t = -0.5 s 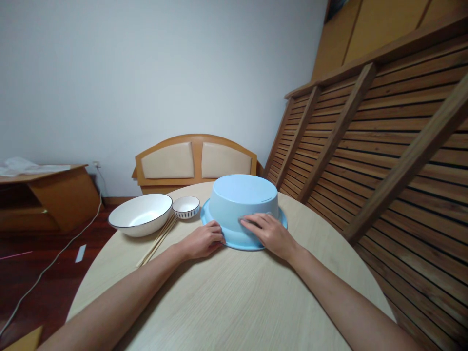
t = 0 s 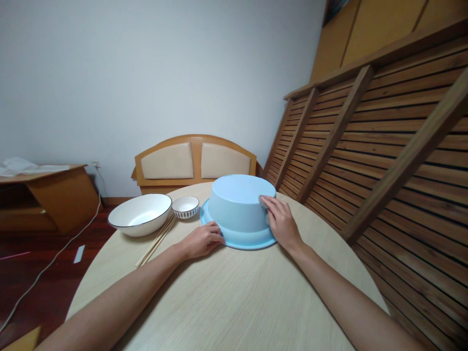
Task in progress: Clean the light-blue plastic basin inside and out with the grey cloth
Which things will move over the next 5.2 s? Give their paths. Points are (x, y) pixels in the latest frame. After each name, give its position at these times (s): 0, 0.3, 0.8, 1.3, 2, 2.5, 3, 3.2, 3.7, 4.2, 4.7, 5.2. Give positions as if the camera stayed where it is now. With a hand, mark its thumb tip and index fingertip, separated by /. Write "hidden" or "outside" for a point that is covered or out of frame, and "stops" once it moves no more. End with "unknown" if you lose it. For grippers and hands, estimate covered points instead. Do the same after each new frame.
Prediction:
grey cloth: (263, 202) (262, 200) (245, 220) (236, 233) (240, 229) (249, 212) (253, 208) (245, 221) (247, 215) (254, 211) (251, 220) (255, 207)
left hand: (223, 242)/(225, 247) (223, 242)/(225, 247) (222, 242)/(225, 247) (223, 241)/(224, 245) (221, 242)/(223, 246) (221, 241)/(224, 246) (221, 242)/(224, 246) (221, 242)/(225, 246) (219, 243)/(224, 244) (220, 244)/(223, 243) (229, 202)/(235, 197) (225, 206)/(233, 198)
right hand: (269, 211)/(259, 196) (269, 210)/(258, 196) (248, 229)/(235, 223) (235, 248)/(228, 246) (244, 237)/(234, 234) (255, 224)/(242, 215) (259, 220)/(246, 210) (251, 231)/(237, 225) (254, 227)/(239, 217) (260, 222)/(245, 211) (251, 231)/(238, 226) (261, 218)/(248, 208)

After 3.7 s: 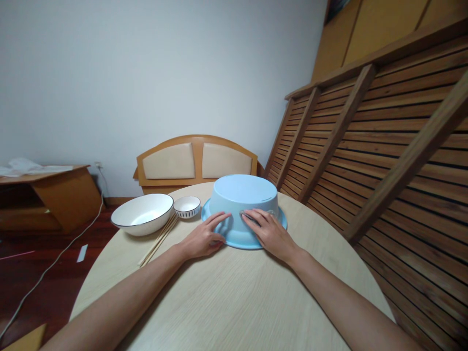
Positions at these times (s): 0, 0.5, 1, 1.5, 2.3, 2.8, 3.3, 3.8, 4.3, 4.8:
grey cloth: (249, 214) (255, 211) (252, 220) (256, 207) (238, 237) (255, 219) (254, 211) (254, 207) (249, 210) (273, 198)
left hand: (220, 243)/(226, 244) (221, 243)/(225, 242) (230, 202)/(236, 196) (226, 206)/(234, 198) (226, 207)/(234, 197) (227, 207)/(235, 198) (231, 209)/(234, 198) stops
right hand: (255, 227)/(241, 217) (261, 221)/(246, 211) (253, 230)/(239, 226) (262, 217)/(249, 208) (245, 245)/(234, 243) (262, 226)/(251, 223) (260, 221)/(247, 212) (260, 219)/(248, 207) (257, 222)/(244, 208) (274, 209)/(272, 192)

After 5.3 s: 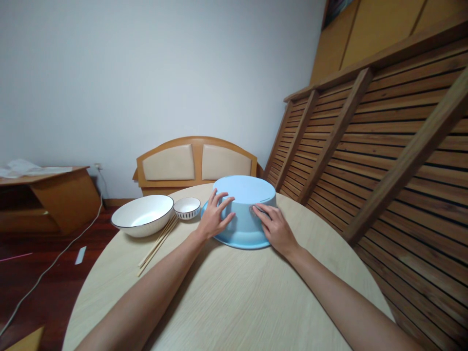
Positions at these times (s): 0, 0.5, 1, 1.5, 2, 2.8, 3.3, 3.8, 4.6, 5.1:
grey cloth: (257, 209) (271, 203) (272, 202) (239, 230) (232, 239) (234, 236) (239, 234) (240, 227) (249, 225) (247, 222)
right hand: (264, 220)/(252, 206) (276, 211)/(269, 195) (277, 211)/(268, 195) (241, 240)/(232, 236) (233, 251)/(226, 249) (238, 245)/(229, 242) (243, 240)/(234, 237) (243, 238)/(231, 232) (258, 232)/(246, 223) (248, 237)/(239, 225)

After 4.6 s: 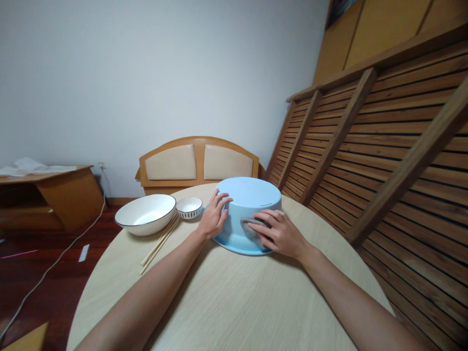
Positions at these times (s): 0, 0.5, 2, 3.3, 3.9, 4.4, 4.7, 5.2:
grey cloth: (251, 225) (249, 222) (243, 231) (237, 231) (254, 214) (249, 222) (260, 207) (240, 235)
right hand: (261, 232)/(248, 224) (251, 237)/(241, 225) (252, 238)/(238, 233) (240, 242)/(229, 237) (260, 226)/(245, 217) (255, 230)/(241, 223) (269, 220)/(257, 205) (246, 244)/(234, 240)

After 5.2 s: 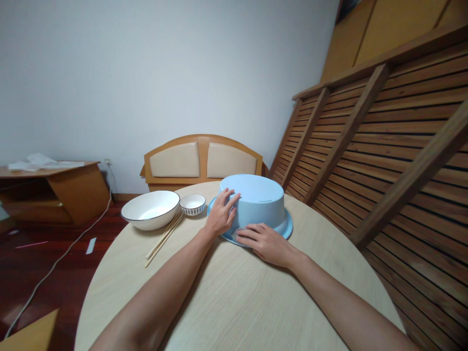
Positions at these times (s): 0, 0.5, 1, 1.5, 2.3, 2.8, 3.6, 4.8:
grey cloth: (242, 233) (257, 213) (249, 225) (243, 231) (248, 223) (250, 223) (247, 227) (263, 207)
right hand: (249, 242)/(236, 238) (266, 224)/(251, 213) (257, 235)/(242, 228) (251, 239)/(237, 236) (257, 233)/(241, 226) (258, 233)/(243, 227) (257, 236)/(243, 231) (271, 216)/(260, 202)

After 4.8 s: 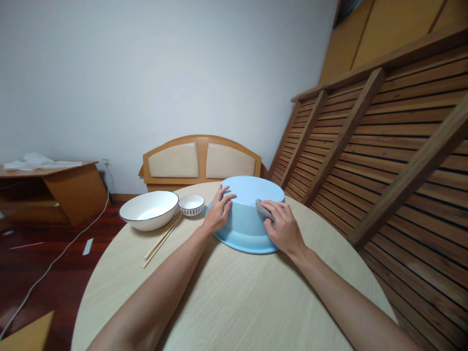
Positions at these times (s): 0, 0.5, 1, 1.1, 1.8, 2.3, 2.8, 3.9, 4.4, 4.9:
grey cloth: (262, 208) (237, 229) (244, 227) (245, 220) (247, 206) (247, 214) (242, 234) (255, 209) (247, 230) (260, 212)
right hand: (269, 217)/(258, 202) (244, 239)/(231, 232) (250, 236)/(237, 232) (252, 232)/(239, 225) (251, 220)/(237, 207) (254, 227)/(239, 218) (250, 244)/(236, 239) (264, 219)/(252, 207) (255, 238)/(242, 234) (267, 222)/(254, 210)

